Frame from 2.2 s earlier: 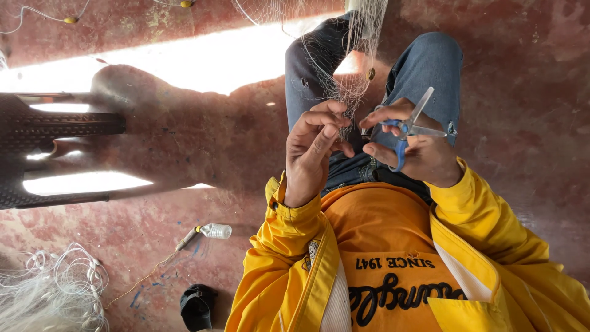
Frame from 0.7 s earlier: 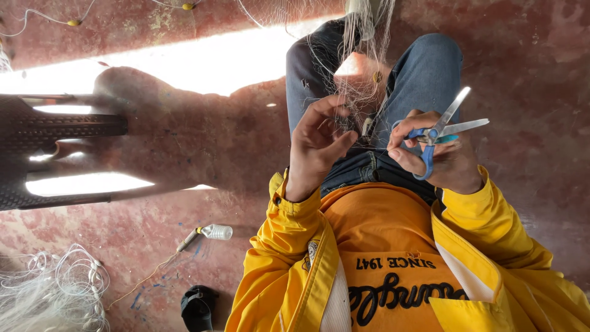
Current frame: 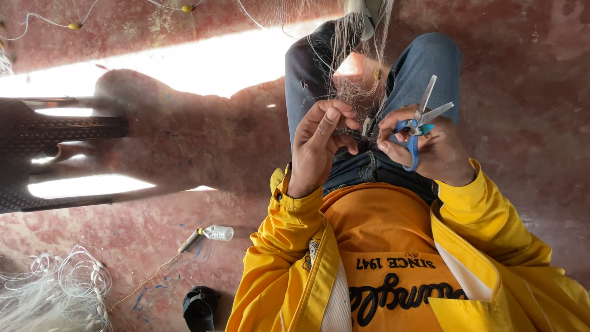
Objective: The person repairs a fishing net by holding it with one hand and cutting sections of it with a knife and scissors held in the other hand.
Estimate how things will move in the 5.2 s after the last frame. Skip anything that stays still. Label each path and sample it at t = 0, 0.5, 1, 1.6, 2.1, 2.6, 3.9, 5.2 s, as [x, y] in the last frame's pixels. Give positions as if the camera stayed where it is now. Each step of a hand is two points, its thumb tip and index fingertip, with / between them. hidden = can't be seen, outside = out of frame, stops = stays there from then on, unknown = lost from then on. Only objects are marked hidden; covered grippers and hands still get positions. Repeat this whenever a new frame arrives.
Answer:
white fishing net: [357, 81] [358, 81] [356, 80] [354, 78] [349, 78] [351, 67] [313, 47] [311, 46]
blue-handled scissors: [415, 125] [415, 125] [418, 129] [426, 130] [432, 134] [446, 128] [408, 140] [444, 146]
small teal knife: [427, 129] [425, 130] [429, 133] [437, 132] [442, 136] [456, 132] hidden [452, 139]
left hand: [335, 112]/[348, 108] [329, 113]/[350, 114] [334, 113]/[353, 107] [338, 124]/[333, 119] [334, 120]/[324, 108] [328, 111]/[324, 109] [267, 100]/[263, 97] [276, 103]/[276, 103]
right hand: [378, 145]/[380, 126] [375, 144]/[378, 124] [379, 149]/[382, 128] [388, 148]/[391, 127] [397, 154]/[398, 135] [410, 144]/[416, 132] [391, 152]/[416, 138] [426, 152]/[436, 122]

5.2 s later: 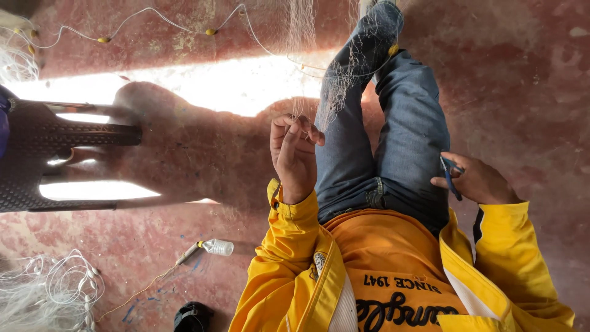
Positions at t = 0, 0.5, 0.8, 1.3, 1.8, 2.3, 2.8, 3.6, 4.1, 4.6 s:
white fishing net: [332, 78] [327, 78] [332, 79] [338, 79] [336, 81] [335, 82] [346, 83] [345, 88] [352, 90] [365, 91]
blue-handled scissors: [449, 176] [454, 188] [449, 174] [444, 175] [439, 176] [444, 168] stops
small teal knife: [457, 170] [455, 165] [454, 163] [454, 164] [455, 157] [460, 150] [422, 143] [401, 147] [408, 151] [412, 164]
left hand: [296, 127]/[296, 126] [296, 129]/[296, 128] [300, 130]/[299, 129] [319, 134]/[321, 134] [315, 134]/[316, 136] [313, 140]/[314, 143] [327, 149]/[327, 156] [326, 152]/[323, 155] [332, 155]/[327, 155] [343, 148]/[338, 146]
right hand: [432, 180]/[441, 153] [445, 199]/[441, 163] [436, 178]/[445, 154] [435, 184]/[441, 157] [442, 174]/[442, 164] [443, 157]/[445, 154] [398, 153]/[396, 134] [375, 155]/[372, 140] [378, 156]/[377, 155] [390, 172]/[391, 174]

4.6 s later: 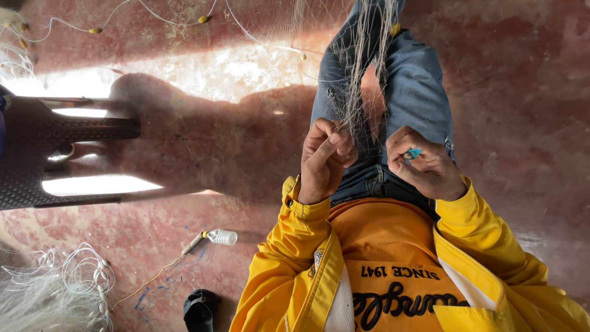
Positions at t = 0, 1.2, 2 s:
left hand: [339, 139]/[334, 137] [333, 144]/[334, 150] [339, 146]/[344, 145]

